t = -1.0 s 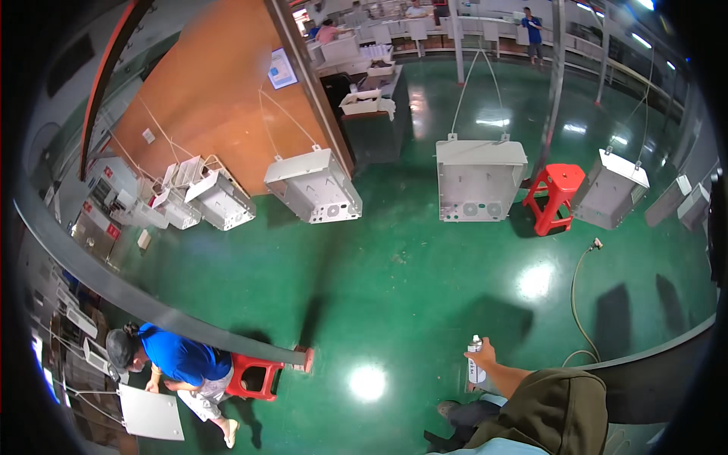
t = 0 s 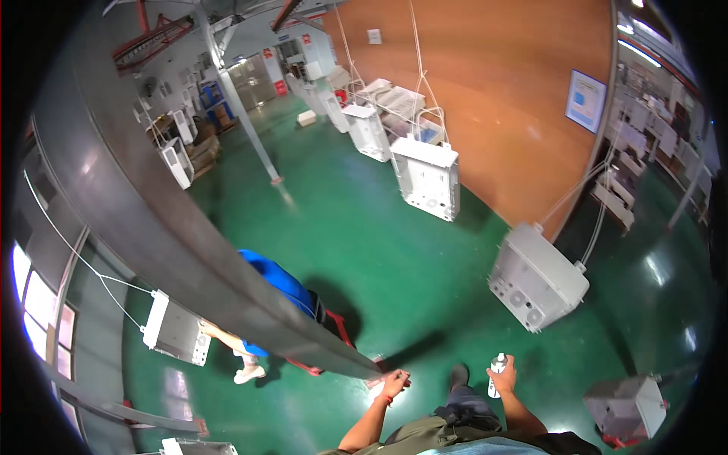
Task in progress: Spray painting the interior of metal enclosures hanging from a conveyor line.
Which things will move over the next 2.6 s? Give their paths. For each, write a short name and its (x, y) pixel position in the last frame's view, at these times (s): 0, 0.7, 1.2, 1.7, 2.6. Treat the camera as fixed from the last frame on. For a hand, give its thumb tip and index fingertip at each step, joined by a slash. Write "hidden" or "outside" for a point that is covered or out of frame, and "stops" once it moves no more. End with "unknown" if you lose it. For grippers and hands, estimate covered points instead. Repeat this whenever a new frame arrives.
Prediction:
white spray paint can: (497, 375) (390, 234) (361, 184) (323, 147) (320, 138)
left hand: (407, 373)/(408, 375) (380, 340)/(385, 344) (287, 234)/(290, 238) (298, 210)/(302, 214) (268, 152)/(269, 155)
right hand: (486, 371)/(504, 357) (390, 241)/(387, 228) (358, 189)/(361, 178) (323, 150)/(323, 143) (318, 137)/(324, 135)

